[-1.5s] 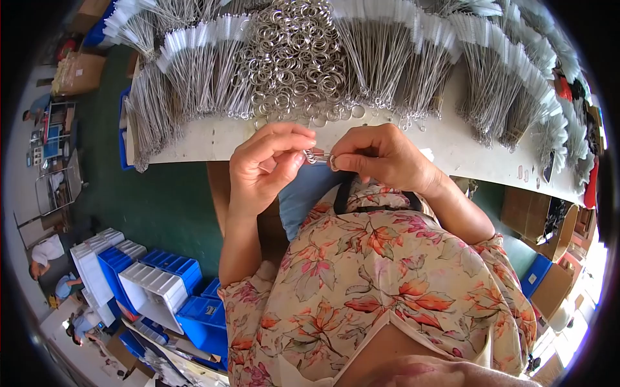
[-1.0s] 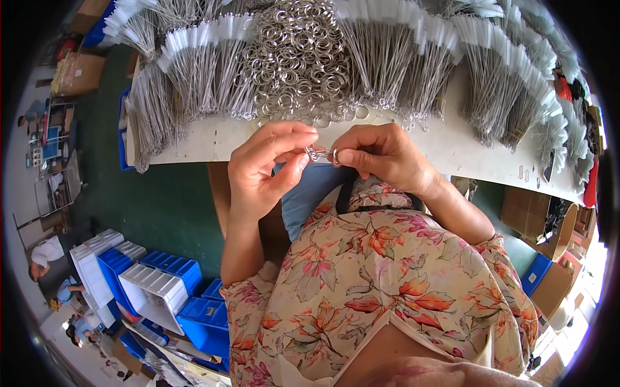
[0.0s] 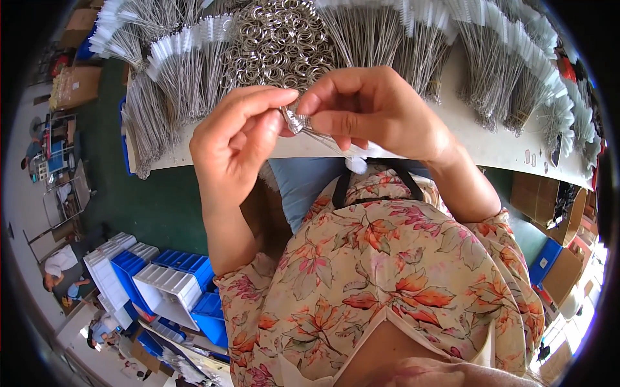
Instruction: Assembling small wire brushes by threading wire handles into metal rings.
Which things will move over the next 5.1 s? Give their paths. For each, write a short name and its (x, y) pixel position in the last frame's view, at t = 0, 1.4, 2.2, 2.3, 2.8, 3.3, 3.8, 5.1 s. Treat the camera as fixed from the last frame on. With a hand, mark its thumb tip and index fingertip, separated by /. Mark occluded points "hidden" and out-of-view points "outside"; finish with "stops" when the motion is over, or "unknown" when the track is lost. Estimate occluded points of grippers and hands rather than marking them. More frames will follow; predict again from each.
bunch of white wire brushes: (334, 143) (276, 162) (228, 219) (263, 232) (265, 169) hidden hidden hidden
silver metal ring: (291, 118) (264, 113) (240, 170) hidden hidden hidden hidden hidden
left hand: (277, 113)/(286, 92) (240, 104)/(253, 98) (241, 179)/(241, 175) (274, 197)/(273, 192) (288, 173)/(282, 168) (135, 73)/(135, 66) outside/(169, 0) outside
right hand: (314, 122)/(305, 116) (271, 136)/(271, 126) (294, 136)/(293, 149) (299, 149)/(300, 159) (299, 148)/(300, 158) (351, 39)/(342, 38) outside outside

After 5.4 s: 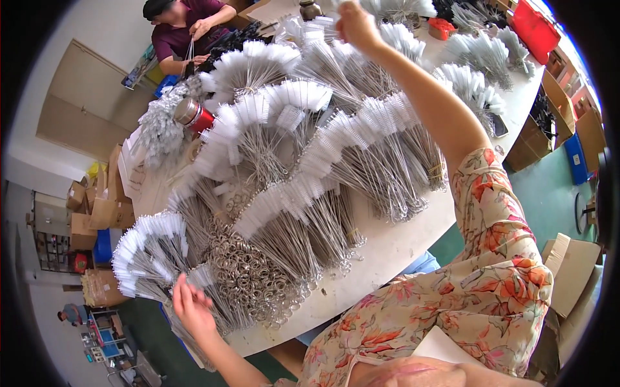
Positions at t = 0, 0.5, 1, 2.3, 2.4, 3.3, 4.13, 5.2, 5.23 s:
bunch of white wire brushes: (347, 12) (387, 19) (260, 226) (413, 219) (420, 228) (293, 304) (299, 322) (282, 316) (282, 315)
silver metal ring: hidden hidden hidden hidden (255, 267) (280, 303) (290, 319) (273, 320) (273, 320)
left hand: (181, 286)/(184, 275) (215, 326)/(221, 318) (275, 257)/(266, 244) (262, 274)/(255, 271) (256, 269)/(251, 268) (270, 301)/(265, 301) (279, 311)/(275, 307) (275, 326)/(261, 319) (275, 326)/(261, 318)
right hand: (334, 14)/(334, 20) (374, 22)/(379, 21) (264, 258)/(268, 257) (367, 267)/(369, 263) (375, 264)/(377, 260) (288, 309)/(286, 309) (297, 330)/(293, 327) (275, 321)/(279, 323) (276, 321)/(278, 322)

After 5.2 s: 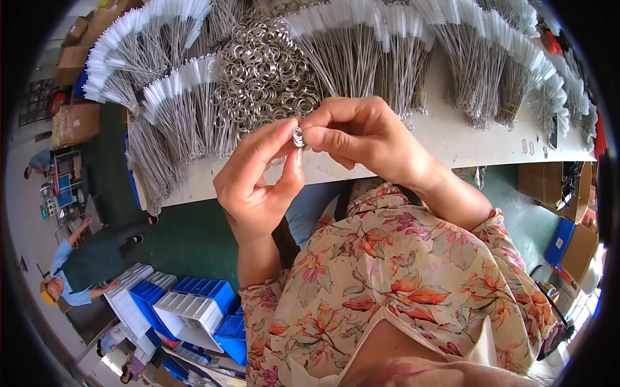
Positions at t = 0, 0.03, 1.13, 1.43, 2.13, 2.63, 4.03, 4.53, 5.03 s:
bunch of white wire brushes: (302, 141) (302, 141) (381, 150) (377, 148) (377, 148) (377, 148) (377, 148) hidden hidden
silver metal ring: (298, 135) (298, 135) (323, 171) (323, 166) (323, 166) (323, 166) hidden hidden hidden
bunch of white wire brushes: hidden hidden hidden hidden hidden (489, 46) (378, 66) (375, 135) (356, 135)
left hand: (294, 148)/(285, 121) (293, 148)/(286, 120) (184, 103)/(180, 105) (185, 102)/(179, 107) (156, 143)/(152, 149) (142, 152)/(145, 155) (387, 100)/(386, 78) (364, 123)/(368, 111) (357, 146)/(328, 84)
right hand: (313, 131)/(308, 141) (312, 132)/(307, 141) (339, 172)/(328, 166) (369, 80)/(369, 74) (405, 49)/(414, 37) (492, 45)/(490, 43) (385, 87)/(365, 76) (389, 53)/(367, 61) (354, 120)/(351, 125)

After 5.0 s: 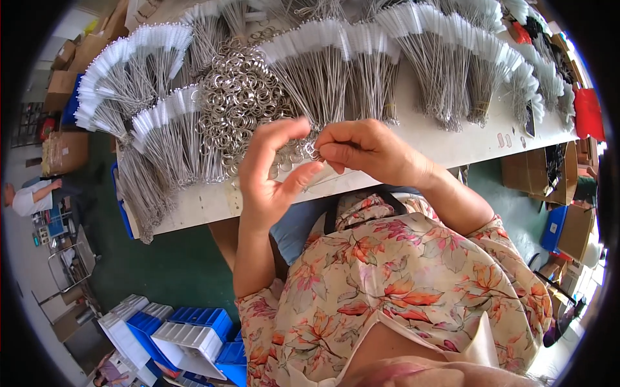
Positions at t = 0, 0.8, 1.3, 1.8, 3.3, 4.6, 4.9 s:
bunch of white wire brushes: hidden (345, 166) (300, 174) (299, 170) (273, 188) (283, 198) (307, 201)
silver metal ring: hidden (299, 184) (290, 177) (292, 163) (258, 188) (257, 192) (296, 182)
bunch of white wire brushes: (327, 162) (420, 167) (358, 174) (339, 185) (341, 135) (319, 192) (333, 205)
left hand: (329, 173)/(296, 117) (299, 188)/(293, 188) (281, 179)/(285, 165) (285, 170)/(290, 150) (241, 179)/(243, 177) (227, 192)/(254, 183) (273, 178)/(284, 169)
right hand: (324, 148)/(323, 153) (379, 170)/(377, 167) (319, 183)/(316, 180) (321, 175)/(318, 185) (288, 179)/(273, 172) (315, 187)/(310, 162) (313, 197)/(305, 171)

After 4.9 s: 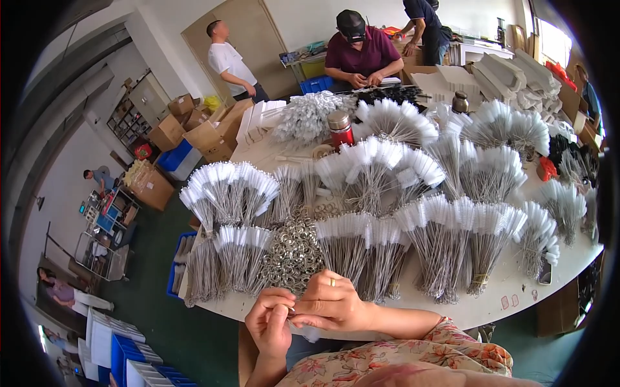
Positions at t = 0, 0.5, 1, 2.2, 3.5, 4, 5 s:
bunch of white wire brushes: (302, 327) (297, 315) hidden hidden (309, 320) (302, 319) (303, 327)
silver metal ring: (290, 311) (293, 309) (306, 298) (300, 311) (321, 306) (314, 305) (312, 317)
bunch of white wire brushes: (306, 329) (301, 317) hidden hidden (309, 320) (302, 319) (303, 327)
left hand: (282, 306)/(290, 304) (303, 314)/(296, 295) (309, 314)/(297, 293) (309, 315)/(295, 299) (328, 317)/(312, 300) (321, 316)/(304, 301) (323, 327)/(306, 309)
right hand: (299, 322)/(298, 308) (308, 315)/(304, 310) (314, 311)/(309, 307) (310, 323)/(300, 314) (320, 324)/(325, 315) (315, 323)/(316, 312) (318, 329)/(318, 322)

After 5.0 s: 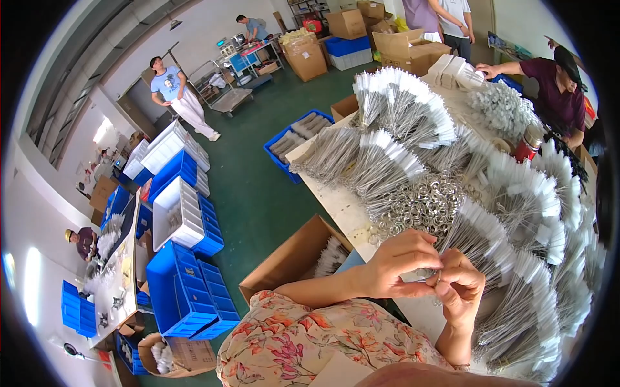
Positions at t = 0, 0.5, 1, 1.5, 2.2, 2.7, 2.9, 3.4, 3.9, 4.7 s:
bunch of white wire brushes: (420, 277) (420, 273) (418, 288) (422, 274) (423, 279) (423, 290) (425, 290) (428, 288) (432, 286) (420, 281)
bunch of white wire brushes: (420, 277) (420, 273) (418, 288) (422, 274) (423, 279) (423, 290) (425, 290) (428, 288) (432, 286) (420, 281)
left hand: (435, 291)/(439, 264) (432, 278)/(440, 257) (287, 65)/(253, 34) (199, 33)/(187, 28) (436, 297)/(458, 258) (434, 298)/(459, 259) (435, 295)/(463, 276) (442, 282)/(469, 266) (296, 55)/(287, 4) (433, 305)/(443, 287)
right hand: (434, 290)/(437, 284) (429, 286)/(433, 279) (431, 286)/(434, 277) (429, 284)/(433, 275) (436, 288)/(434, 277) (432, 287)/(426, 282) (426, 294)/(419, 293) (434, 291)/(431, 287) (442, 291)/(442, 290) (432, 288)/(438, 282)

